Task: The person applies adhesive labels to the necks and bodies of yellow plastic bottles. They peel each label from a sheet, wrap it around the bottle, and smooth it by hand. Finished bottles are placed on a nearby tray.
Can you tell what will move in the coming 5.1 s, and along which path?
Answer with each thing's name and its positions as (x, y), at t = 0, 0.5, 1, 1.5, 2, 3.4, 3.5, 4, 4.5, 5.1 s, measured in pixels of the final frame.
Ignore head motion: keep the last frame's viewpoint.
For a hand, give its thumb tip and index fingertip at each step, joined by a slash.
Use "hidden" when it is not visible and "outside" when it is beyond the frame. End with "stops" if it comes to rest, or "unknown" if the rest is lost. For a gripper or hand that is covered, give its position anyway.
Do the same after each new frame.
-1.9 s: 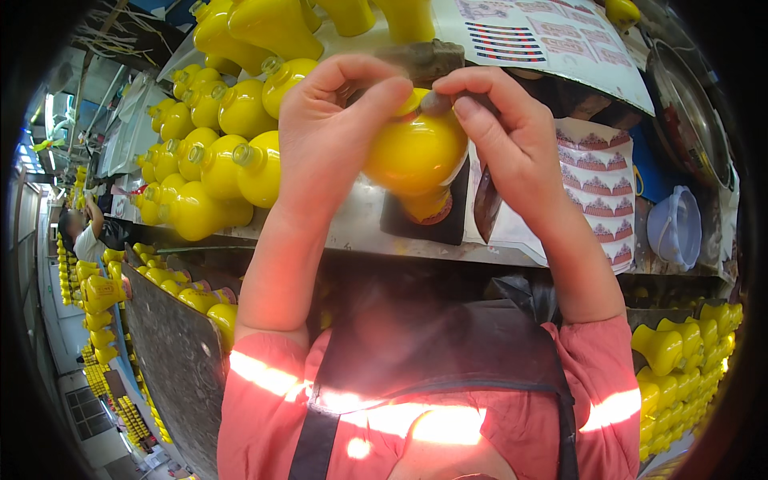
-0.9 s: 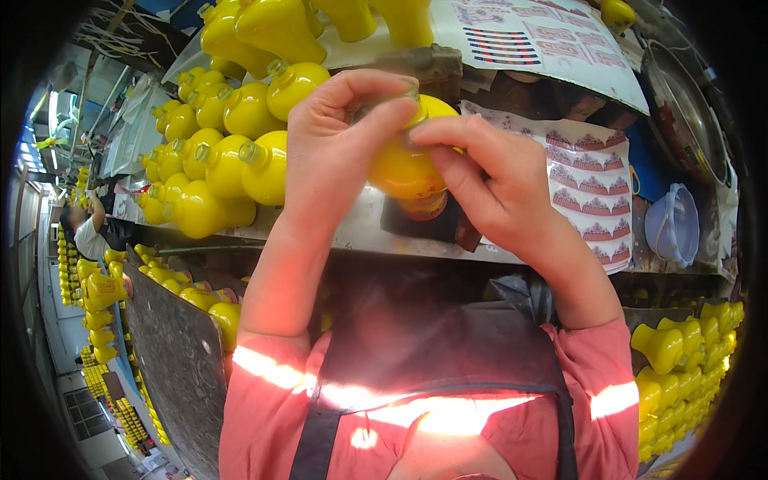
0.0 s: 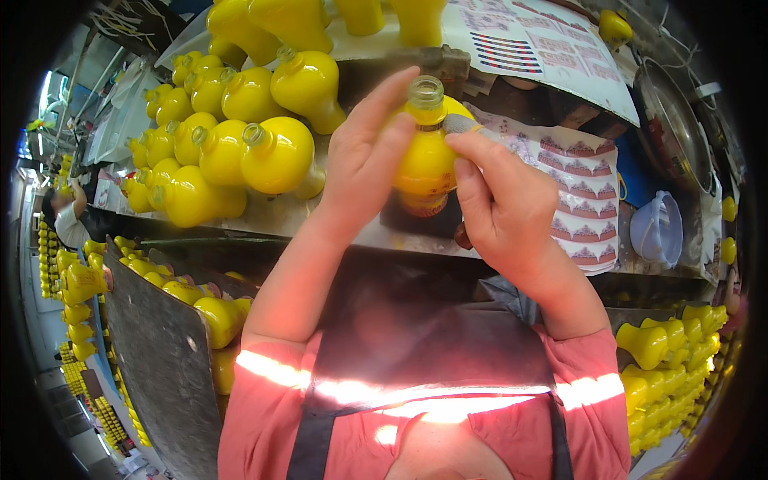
yellow bottle with floral decals: (426, 154) (433, 154) (434, 144) (430, 149) (418, 133) (431, 120) (434, 124) (436, 125) (436, 110) (435, 114)
dark brown scraper: (463, 234) (501, 218) (528, 138) (499, 188) (500, 174) (486, 167) (485, 168) (489, 167) (503, 132) (506, 132)
left hand: (406, 116)/(406, 72) (410, 122)/(418, 78) (442, 140)/(404, 61) (429, 90)/(425, 72) (412, 48)/(409, 43) (433, 88)/(415, 75) (433, 85)/(419, 77) (418, 86)/(422, 79) (460, 122)/(424, 68) (458, 124)/(422, 67)
right hand: (463, 157)/(455, 137) (489, 121)/(474, 104) (436, 56)/(421, 71) (466, 90)/(453, 89) (450, 93)/(443, 79) (437, 125)/(445, 81) (437, 121)/(446, 83) (444, 122)/(452, 87) (463, 90)/(454, 79) (459, 91)/(450, 75)

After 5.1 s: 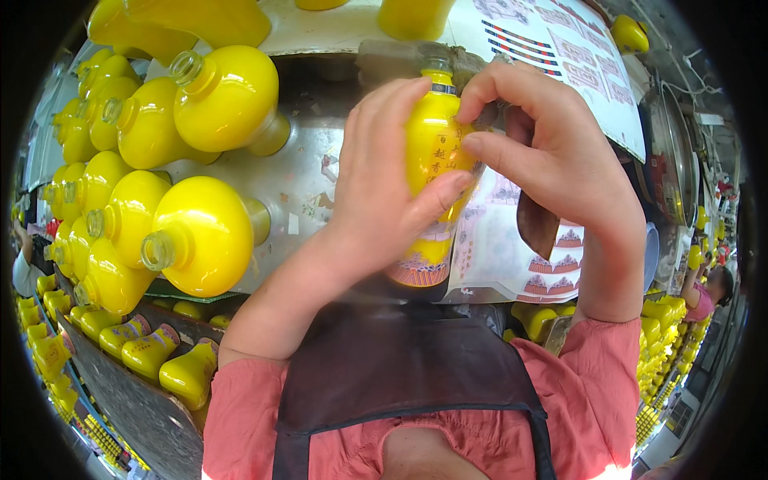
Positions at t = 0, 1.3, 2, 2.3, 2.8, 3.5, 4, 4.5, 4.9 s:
dark brown scraper: (536, 222) (509, 215) (497, 216) (524, 226) (512, 196) (525, 203) (498, 224) (495, 227) (486, 226)
left hand: (463, 181)/(421, 85) (449, 154)/(429, 136) (421, 140)/(404, 114) (417, 163)/(392, 91) (443, 171)/(398, 90) (447, 173)/(396, 91) (445, 171)/(397, 90) (434, 132)/(394, 79) (420, 137)/(393, 91)
right hand: (476, 136)/(466, 107) (463, 127)/(462, 107) (449, 130)/(456, 119) (453, 146)/(442, 91) (437, 99)/(442, 71) (447, 110)/(452, 93) (446, 120)/(456, 94) (461, 117)/(448, 93) (457, 121)/(445, 93)

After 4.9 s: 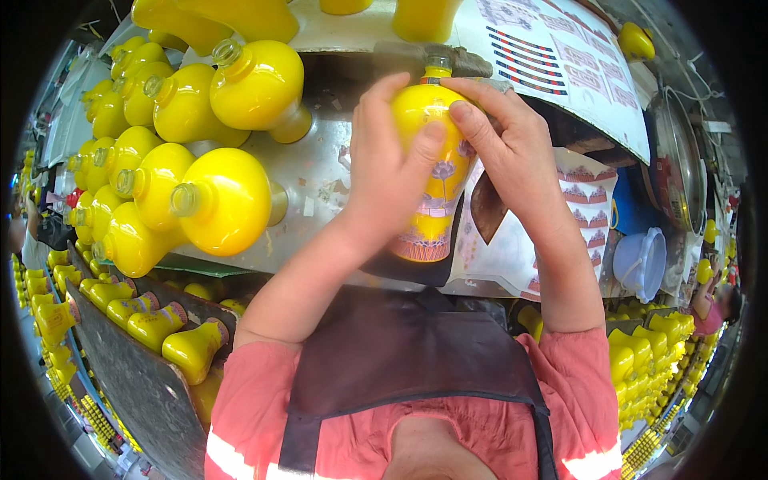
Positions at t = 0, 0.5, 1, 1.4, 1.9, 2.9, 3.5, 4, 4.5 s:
left hand: (425, 124)/(404, 86) (426, 150)/(409, 87) (423, 144)/(406, 87) (422, 148)/(402, 95) (421, 145)/(404, 89) (426, 137)/(412, 88) (424, 107)/(411, 74) (423, 102)/(419, 86) (429, 99)/(421, 86)

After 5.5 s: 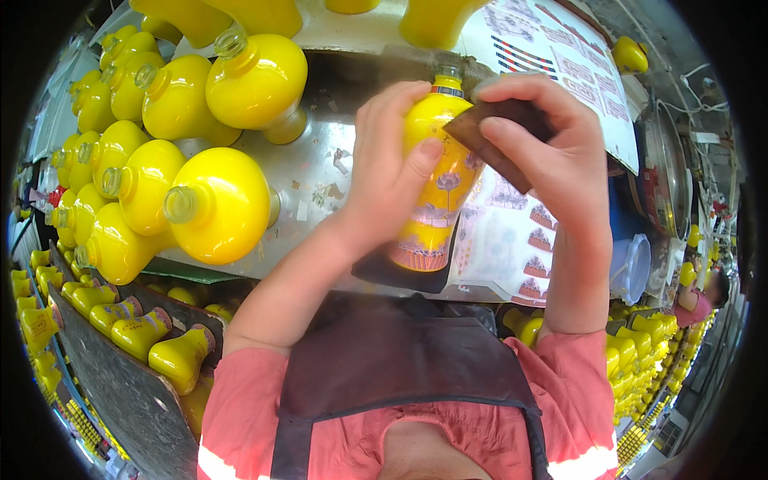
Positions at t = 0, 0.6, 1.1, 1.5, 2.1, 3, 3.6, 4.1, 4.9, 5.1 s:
yellow bottle with floral decals: (438, 168) (429, 168) (437, 167) (438, 166) (432, 173) (437, 163) (441, 192) (451, 226) (460, 209) (454, 203)
dark brown scraper: (498, 138) (439, 138) (508, 126) (406, 225) (433, 154) (482, 83) (450, 202) (506, 193) (454, 261) (389, 283)
left hand: (433, 143)/(422, 91) (425, 174)/(416, 94) (429, 169)/(418, 95) (391, 150)/(420, 97) (389, 136)/(420, 98) (419, 87)/(423, 76) (432, 117)/(445, 105) (437, 162)/(454, 137) (446, 160)/(466, 104) (465, 130)/(467, 95)
right hand: (486, 123)/(483, 91) (456, 173)/(435, 154) (511, 138)/(516, 103) (427, 258)/(411, 246) (461, 174)/(438, 147) (481, 104)/(474, 77) (479, 218)/(465, 193) (520, 185)/(531, 144) (459, 295)/(451, 305) (419, 302)/(407, 308)

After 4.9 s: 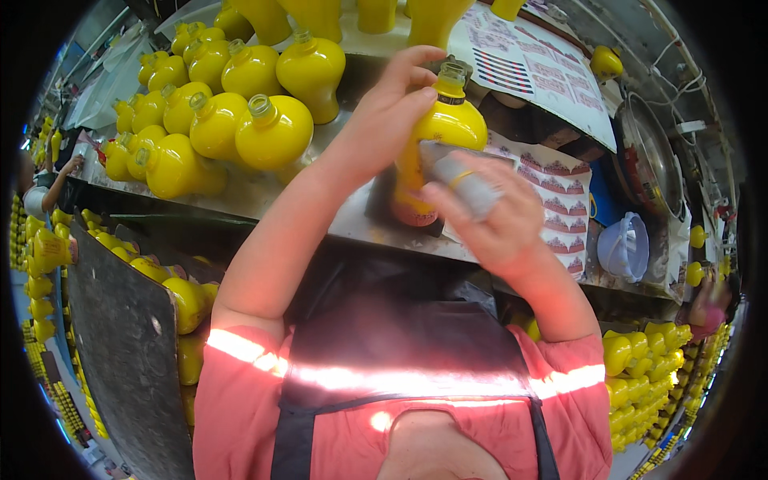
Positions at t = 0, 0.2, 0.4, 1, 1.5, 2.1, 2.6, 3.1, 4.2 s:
yellow bottle with floral decals: (442, 134) (435, 135) (425, 140) (400, 127) (392, 133) (293, 179) (67, 339) (62, 308) (57, 315)
dark brown scraper: (437, 157) (393, 199) (397, 194) (409, 177) (430, 156) (462, 102) (427, 62) (463, 82) (467, 3)
left hand: (427, 96)/(439, 69) (438, 81)/(440, 66) (444, 78)/(428, 66) (407, 56)/(398, 56) (395, 62)/(387, 61) (203, 189)/(195, 196) (31, 329)/(33, 334) (37, 311)/(38, 317) (225, 114)/(236, 89)
right hand: (447, 198)/(437, 185) (418, 226)/(407, 217) (444, 196)/(436, 167) (430, 180)/(426, 164) (435, 159)/(441, 141) (474, 105)/(483, 82) (430, 53)/(428, 39) (466, 64)/(460, 51) outside

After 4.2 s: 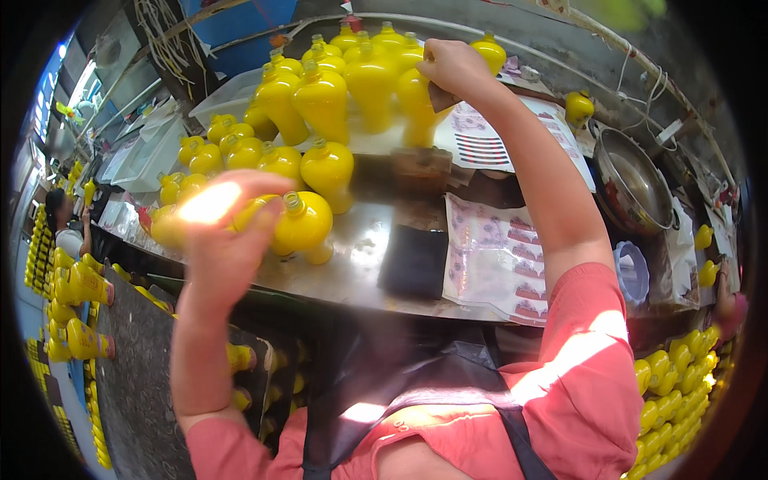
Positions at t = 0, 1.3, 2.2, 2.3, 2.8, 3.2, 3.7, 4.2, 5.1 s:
plain yellow bottle: (419, 106) (422, 208) (407, 211) (406, 211) (409, 208) (411, 209) (415, 209) (412, 209) (411, 202)
dark brown scraper: (442, 96) (438, 276) (633, 197) (632, 197) (648, 188) (573, 237) (560, 264) (565, 270) hidden
left hand: (273, 205)/(279, 189) (429, 225)/(401, 194) (406, 234)/(384, 201) (408, 235)/(390, 203) (408, 229)/(384, 196) (414, 228)/(401, 201) (410, 228)/(392, 194) (406, 229)/(396, 199) (402, 222)/(394, 197)
right hand: (420, 63)/(431, 57) (432, 241)/(447, 200) (623, 181)/(625, 185) (624, 182)/(626, 190) (633, 159)/(636, 171) (542, 200)/(544, 212) (529, 232)/(531, 239) (555, 232)/(556, 233) (515, 329)/(521, 313)

